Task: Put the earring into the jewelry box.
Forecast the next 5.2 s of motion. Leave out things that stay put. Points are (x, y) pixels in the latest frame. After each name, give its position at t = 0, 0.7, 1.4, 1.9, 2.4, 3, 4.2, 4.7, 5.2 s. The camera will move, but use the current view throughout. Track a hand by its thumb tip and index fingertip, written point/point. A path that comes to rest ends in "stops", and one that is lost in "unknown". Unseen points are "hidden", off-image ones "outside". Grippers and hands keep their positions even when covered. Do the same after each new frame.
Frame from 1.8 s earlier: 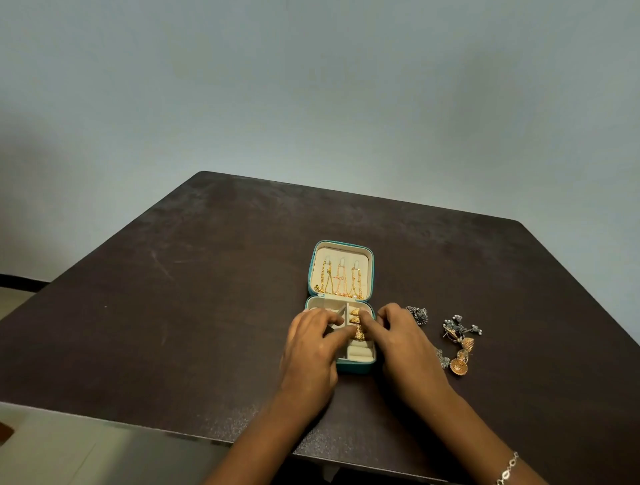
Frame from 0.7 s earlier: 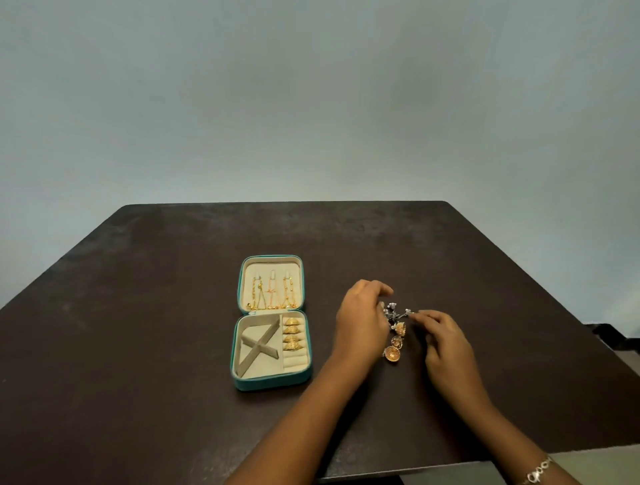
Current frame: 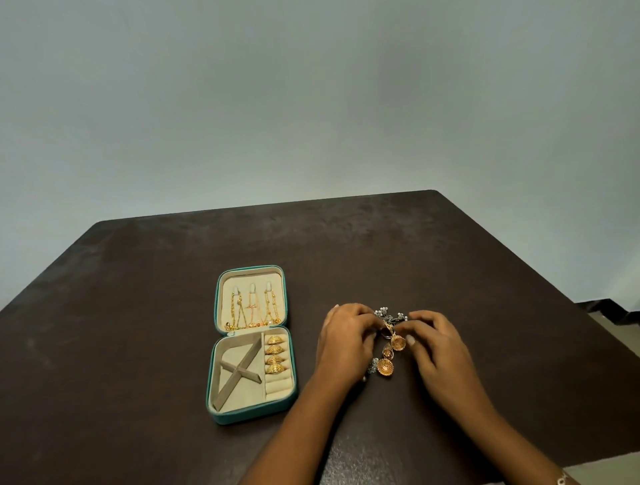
small silver ring: (382, 311) (382, 311) (384, 312) (387, 317) (334, 350) (277, 376) stops
left hand: (373, 326)/(384, 320) (391, 339)/(396, 332) (376, 311)/(377, 314) (382, 316)/(388, 321) (326, 352)/(331, 349) (266, 388)/(256, 336) (251, 390)/(272, 368) (254, 388)/(269, 364) (289, 376)/(299, 355)
right hand: (408, 335)/(393, 330) (405, 341)/(400, 340) (416, 340)/(406, 334) (407, 333)/(394, 321) (342, 349)/(334, 349) (282, 377)/(275, 371) (305, 388)/(290, 364) (323, 389)/(305, 368) (378, 352)/(375, 341)

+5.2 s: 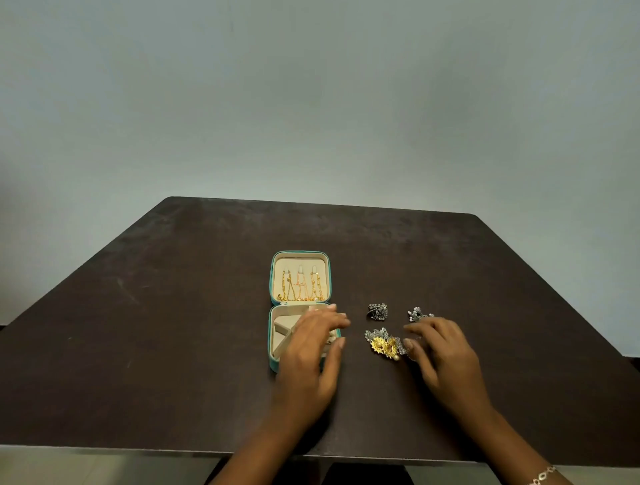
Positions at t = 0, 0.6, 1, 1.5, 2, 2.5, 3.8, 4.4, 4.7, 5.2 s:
dark silver dangling earring: (375, 310) (376, 310) (377, 310) (388, 284) (376, 290) (374, 297) (397, 309) (399, 318) (395, 319) (394, 326)
dark silver dangling earring: (380, 314) (380, 314) (380, 314) (380, 314) (380, 314) (380, 314) hidden hidden (409, 319) (408, 323)
left hand: (340, 335)/(351, 319) (365, 294)/(376, 285) (371, 302)/(374, 300) (383, 269)/(395, 264) (377, 271)/(386, 263) (369, 297)/(376, 283) (387, 310)/(394, 303) (397, 317)/(400, 313) (400, 320)/(402, 308) (396, 317)/(398, 315)
right hand: (411, 337)/(408, 331) (434, 328)/(423, 322) (433, 327)/(422, 322) (430, 328)/(420, 321) (441, 324)/(428, 315) (444, 320)/(435, 313) (406, 308)/(396, 301) (404, 318)/(396, 302) (403, 318)/(397, 293) (400, 314)/(399, 305)

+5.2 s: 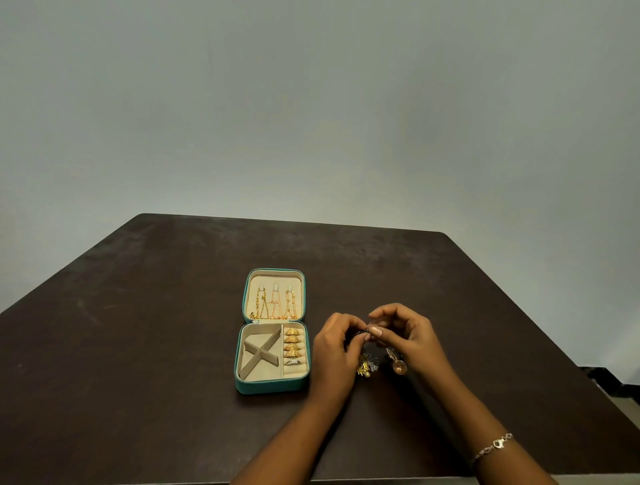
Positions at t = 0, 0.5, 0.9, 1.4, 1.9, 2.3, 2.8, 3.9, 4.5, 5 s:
dark silver dangling earring: (364, 342) (364, 341) (346, 326) (267, 318) (246, 305) (236, 311) (229, 317) (248, 322) (257, 327) (264, 338)
dark silver dangling earring: (378, 338) (384, 333) (380, 329) (344, 320) (283, 318) (274, 334) (269, 338) (274, 349) stops
left hand: (366, 333)/(368, 330) (364, 328)/(367, 321) (354, 304)/(360, 293) (273, 292)/(280, 285) (250, 281)/(255, 273) (241, 291)/(244, 284) (242, 294)/(243, 288) (253, 304)/(255, 297) (247, 300)/(247, 291) (240, 312)/(244, 304)
right hand: (370, 330)/(369, 321) (379, 319)/(370, 317) (386, 309)/(379, 307) (349, 294)/(341, 290) (289, 293)/(282, 288) (281, 310)/(275, 307) (274, 313)/(268, 306) (254, 311)/(250, 300) (266, 304)/(261, 301) (270, 317)/(265, 313)

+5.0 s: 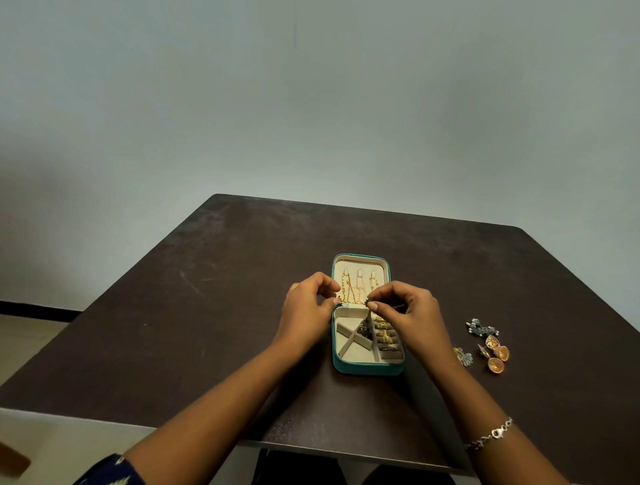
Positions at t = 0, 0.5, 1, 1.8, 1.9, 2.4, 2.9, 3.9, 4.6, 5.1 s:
gold bell earring: (494, 363) (494, 363) (494, 363) (494, 363) (494, 363) (494, 363) (494, 363) (495, 364) (502, 361) (507, 359)
gold bell earring: (499, 350) (499, 350) (499, 350) (499, 350) (499, 350) (499, 350) (499, 350) (499, 347) (518, 344) (522, 352)
left hand: (336, 296)/(341, 288) (337, 300)/(345, 296) (335, 305)/(345, 301) (338, 312)/(348, 311) (339, 314)/(347, 309) (389, 335)/(382, 327) (478, 337)/(483, 331) (495, 358)/(488, 352) (506, 372)/(485, 346) (501, 348)/(507, 341)
right hand: (368, 303)/(366, 299) (368, 320)/(363, 317) (368, 318)/(363, 313) (381, 321)/(365, 316) (381, 317)/(370, 311) (464, 349)/(451, 344) (512, 347)/(503, 341) (498, 344)/(491, 347) (518, 345)/(517, 339) (515, 345)/(525, 331)

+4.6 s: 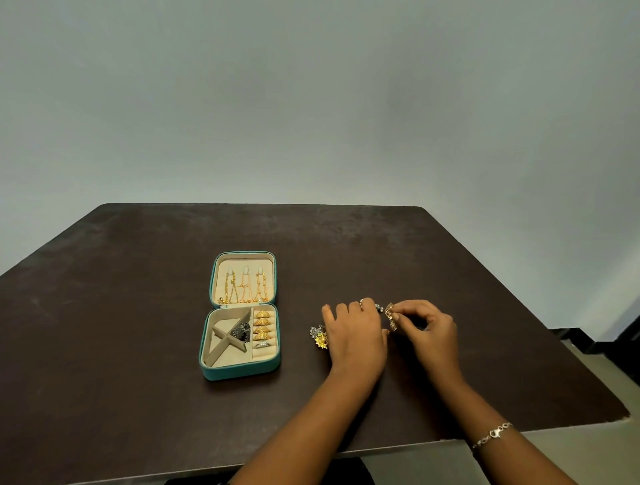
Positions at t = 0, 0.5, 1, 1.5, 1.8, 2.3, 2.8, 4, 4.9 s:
gold bell earring: (378, 336) (383, 333) (384, 333) (384, 326) (384, 321) (384, 317) (381, 329) (247, 301) (188, 314)
gold bell earring: (391, 317) (394, 324) (389, 329) (394, 332) (396, 330) (391, 329) (389, 322) (335, 314) (224, 355)
left hand: (387, 345)/(368, 324) (379, 322)/(381, 316) (383, 315)/(381, 315) (391, 314)/(390, 312) (384, 313)/(383, 303) (380, 311)/(390, 303) (381, 313)/(382, 312) (258, 293)/(256, 280) (198, 318)/(200, 304)
right hand: (395, 317)/(390, 312) (392, 318)/(397, 303) (383, 323)/(382, 313) (387, 319)/(386, 309) (387, 319)/(397, 304) (394, 315)/(391, 312) (389, 317)/(385, 310) (342, 302)/(331, 296) (216, 348)/(208, 338)

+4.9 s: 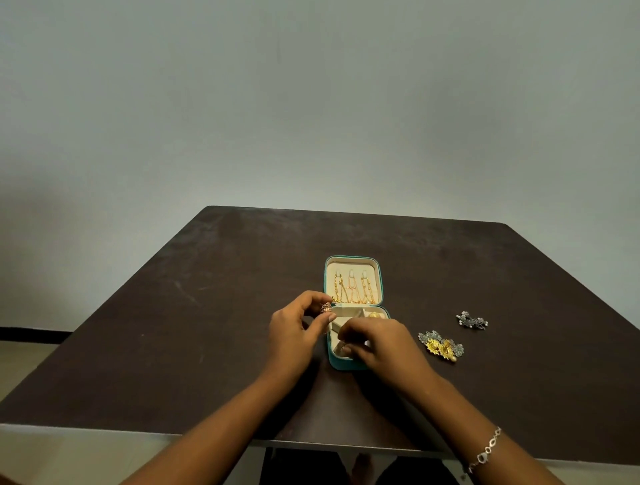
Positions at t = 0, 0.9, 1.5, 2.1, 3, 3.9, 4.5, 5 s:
gold bell earring: (327, 308) (362, 331) (352, 345) (349, 351) stops
gold sunflower earrings: (441, 349) (441, 349) (441, 349) (441, 349) (441, 349) (444, 349) (459, 346) (461, 345)
left hand: (330, 313)/(332, 301) (359, 319)/(349, 320) (349, 327)/(345, 325) (333, 355)/(344, 342) (450, 373)/(469, 351) (430, 348)/(439, 326) (445, 350)/(449, 338) (456, 346)/(448, 346)
right hand: (344, 342)/(334, 332) (359, 329)/(356, 327) (363, 342)/(362, 339) (378, 336)/(360, 334) (494, 344)/(482, 341) (450, 351)/(442, 347) (458, 340)/(456, 345) (460, 338)/(450, 341)

